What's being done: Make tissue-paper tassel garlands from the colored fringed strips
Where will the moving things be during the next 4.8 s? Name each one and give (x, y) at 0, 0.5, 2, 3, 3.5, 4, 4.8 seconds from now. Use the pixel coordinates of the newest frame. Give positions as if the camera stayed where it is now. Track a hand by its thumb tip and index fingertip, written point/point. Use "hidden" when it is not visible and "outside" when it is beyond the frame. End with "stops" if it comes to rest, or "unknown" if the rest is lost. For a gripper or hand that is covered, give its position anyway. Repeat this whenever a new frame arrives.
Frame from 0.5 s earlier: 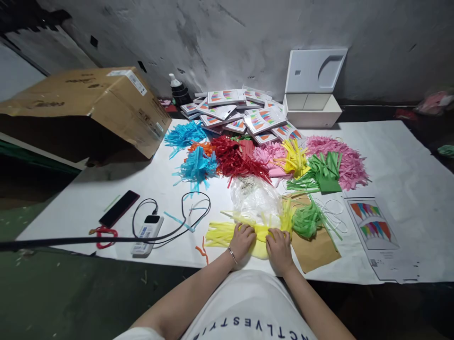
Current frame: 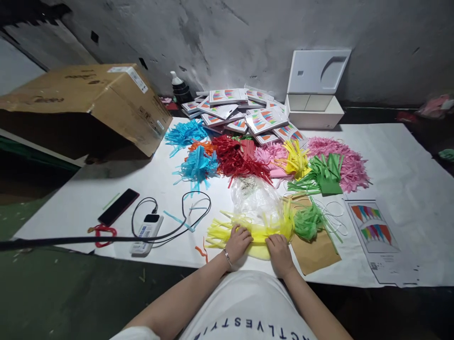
yellow fringed tissue paper: (259, 234) (258, 232) (257, 232) (262, 232) (260, 234) (266, 237) (255, 224)
left hand: (252, 240)/(254, 242) (250, 229)/(249, 233) (253, 239)/(253, 238) (254, 238)/(255, 241) (259, 253)/(258, 252) (260, 255)/(261, 254) (259, 228)/(260, 235)
right hand: (267, 243)/(264, 242) (267, 233)/(267, 232) (262, 239)/(261, 242) (271, 235)/(270, 237) (264, 237)/(262, 239) (306, 225)/(303, 223) (259, 232)/(255, 228)

